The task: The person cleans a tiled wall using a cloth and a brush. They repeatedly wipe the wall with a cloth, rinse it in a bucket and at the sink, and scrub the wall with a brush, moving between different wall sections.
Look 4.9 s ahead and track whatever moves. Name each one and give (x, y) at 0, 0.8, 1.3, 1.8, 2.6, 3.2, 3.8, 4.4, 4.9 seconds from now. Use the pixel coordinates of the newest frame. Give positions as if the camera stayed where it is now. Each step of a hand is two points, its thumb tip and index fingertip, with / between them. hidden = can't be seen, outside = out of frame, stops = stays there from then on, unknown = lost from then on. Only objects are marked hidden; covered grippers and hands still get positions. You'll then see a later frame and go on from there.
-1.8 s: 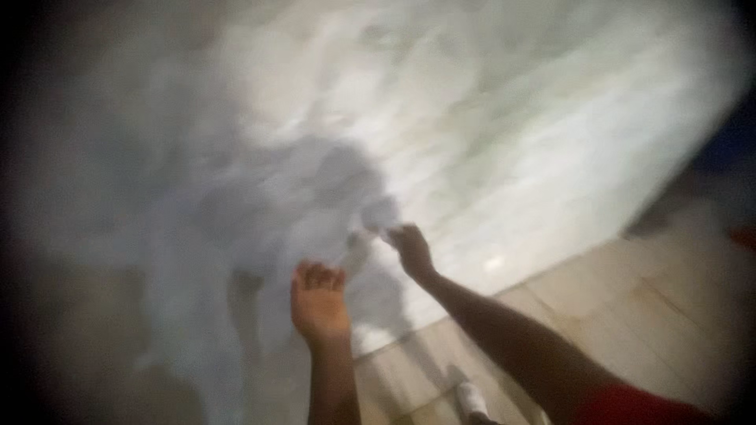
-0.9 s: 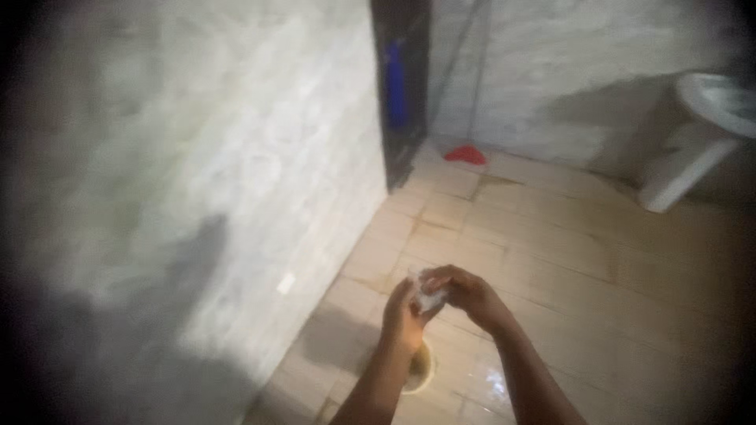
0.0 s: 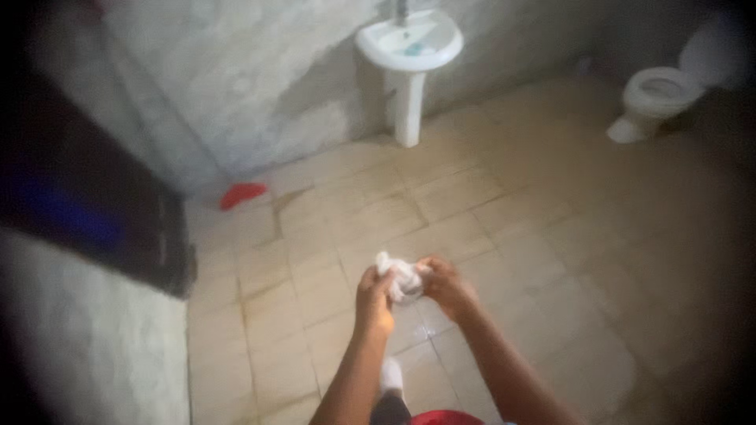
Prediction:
white cloth: (400, 277) (461, 96) (430, 15) (416, 10) (394, 27) outside outside hidden hidden
left hand: (390, 268)/(388, 263) (379, 143)/(381, 148) (365, 82)/(366, 87) (367, 66)/(369, 69) (360, 77)/(363, 78) (352, 85)/(358, 88) (320, 113)/(323, 106) (351, 259)/(334, 256) (392, 354)/(363, 349)
right hand: (422, 267)/(417, 264) (478, 150)/(481, 151) (446, 83)/(446, 85) (434, 65)/(433, 71) (403, 78)/(405, 75) (394, 71)/(393, 49) (344, 63)/(337, 76) (274, 161)/(275, 176) (244, 283)/(251, 298)

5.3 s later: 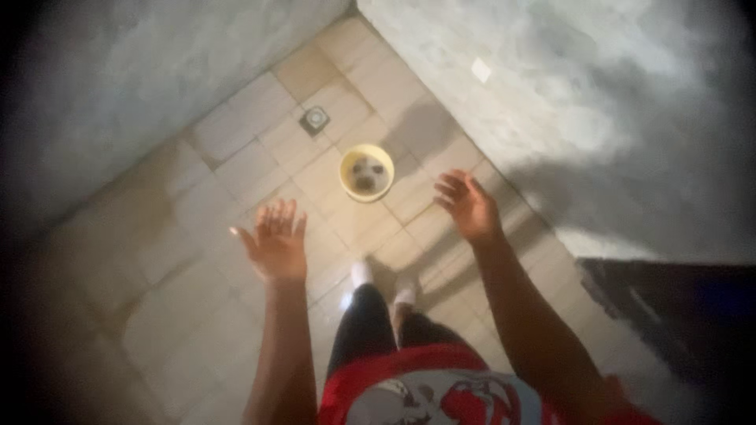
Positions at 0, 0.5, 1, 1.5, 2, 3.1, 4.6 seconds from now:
black scrub brush: (366, 183) (366, 183) (366, 183) (366, 183) (367, 170) (389, 141) (423, 131)
yellow bucket: (366, 172) (366, 172) (366, 172) (366, 172) (366, 172) (366, 147) (319, 100)
left hand: (235, 234)/(270, 215) (270, 195)/(295, 182) (279, 160)/(297, 151) (285, 157)/(299, 147) (302, 157)/(310, 148) (327, 153)/(331, 154) (313, 156)/(321, 151)
right hand: (470, 180)/(453, 175) (392, 170)/(389, 171) (357, 163)/(352, 154) (356, 147)/(352, 139) (361, 149)/(359, 144) (375, 125)/(376, 124) (416, 120)/(411, 117)

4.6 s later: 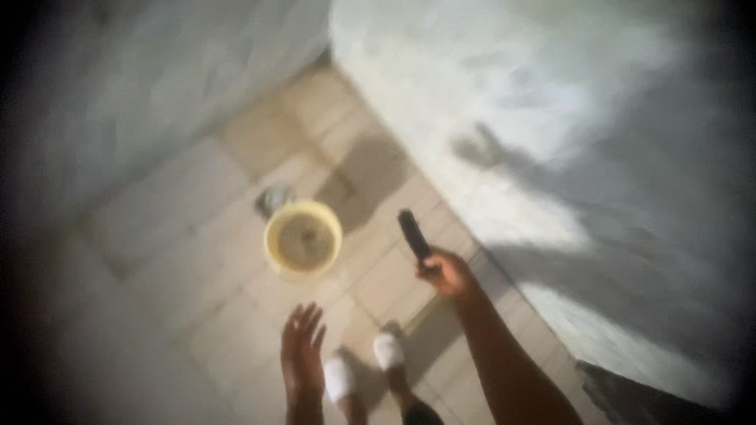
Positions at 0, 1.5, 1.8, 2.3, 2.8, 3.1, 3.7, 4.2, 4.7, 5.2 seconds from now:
black scrub brush: (415, 237) (726, 229) (748, 147) outside (749, 282) outside outside outside outside outside
left hand: (292, 327)/(301, 307) (590, 128)/(594, 141) (579, 129)/(577, 144) (626, 145)/(627, 163) outside outside outside outside outside outside
right hand: (425, 261)/(417, 253) (738, 230)/(686, 224) (697, 158)/(745, 172) (735, 231)/(722, 231) (729, 275)/(721, 267) outside outside outside outside outside

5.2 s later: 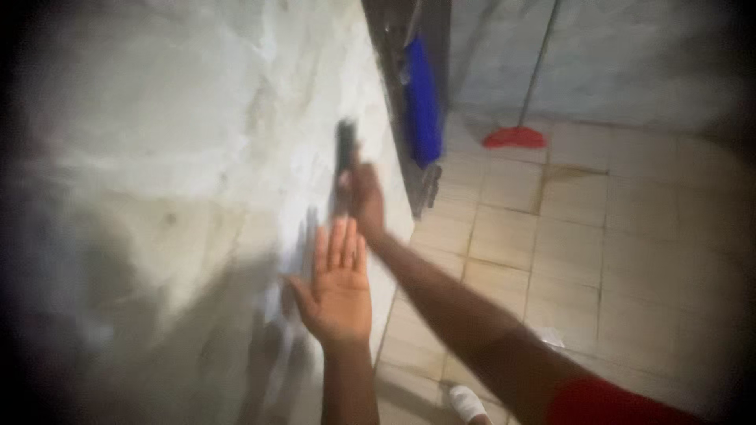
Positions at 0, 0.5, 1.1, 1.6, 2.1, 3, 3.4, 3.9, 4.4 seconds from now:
black scrub brush: (346, 150) (339, 207) (371, 169) (380, 132) (371, 35) (368, 172) (304, 223) (299, 249) (314, 247)
left hand: (284, 276)/(324, 224) (301, 277)/(328, 235) (309, 280)/(329, 245) (313, 286)/(336, 253) (308, 301)/(327, 267) (275, 335)/(297, 308) (277, 359)/(309, 335) (257, 369)/(289, 347) (260, 396)/(282, 361)
right hand: (351, 179)/(356, 153) (357, 208)/(368, 193) (364, 184)/(369, 170) (376, 150)/(379, 143) (369, 69)/(388, 46) (358, 181)/(364, 177) (317, 230)/(314, 227) (298, 268)/(304, 258) (315, 263)/(326, 245)

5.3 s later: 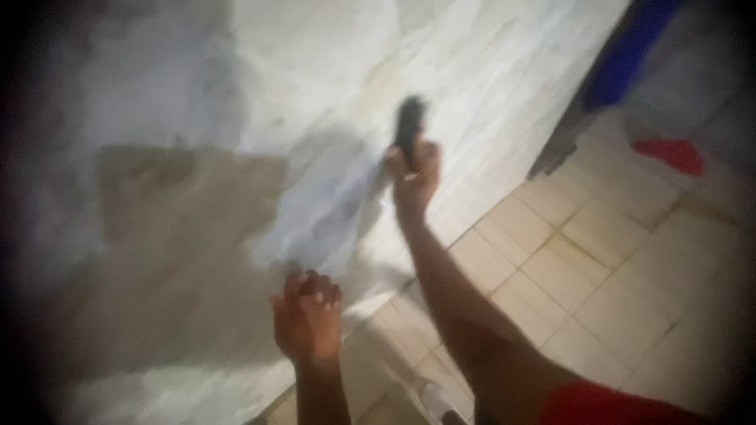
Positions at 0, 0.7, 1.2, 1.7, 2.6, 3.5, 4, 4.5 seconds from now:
black scrub brush: (409, 130) (298, 210) (307, 205) (316, 198) (416, 202) (382, 226) (399, 226) (425, 200)
left hand: (271, 291)/(304, 275) (248, 320)/(275, 303) (266, 306)/(286, 287) (270, 311)/(300, 294) (300, 298)/(325, 287) (306, 282)/(329, 274) (299, 283)/(319, 272) (320, 285)/(334, 272)
right hand: (390, 155)/(403, 150) (330, 209)/(338, 202) (334, 209)/(340, 202) (334, 213)/(338, 202) (401, 209)/(410, 201) (375, 229)/(372, 230) (387, 227)/(401, 226) (418, 198)/(424, 198)

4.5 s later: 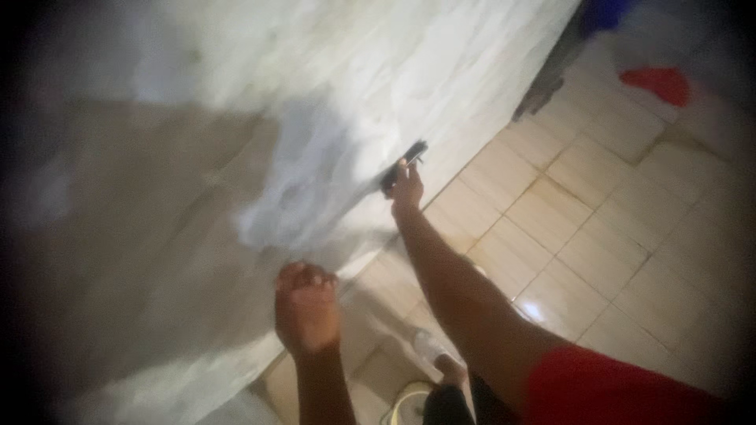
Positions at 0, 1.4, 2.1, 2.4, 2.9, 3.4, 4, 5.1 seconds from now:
black scrub brush: (404, 165) (470, 87) (514, 39) (516, 41) outside (521, 28) (490, 76) (390, 127)
left hand: (292, 277)/(306, 261) (412, 163)/(434, 138) (421, 141)/(449, 117) (416, 138)/(447, 116) (412, 140)/(445, 117) (382, 158)/(411, 136) (344, 192)/(371, 170) (251, 265)/(273, 239)
right hand: (396, 165)/(403, 163) (467, 100)/(481, 96) (503, 43)/(521, 36) (507, 34)/(516, 34) outside (508, 39)/(511, 48) (479, 67)/(502, 49) (374, 132)/(395, 112)

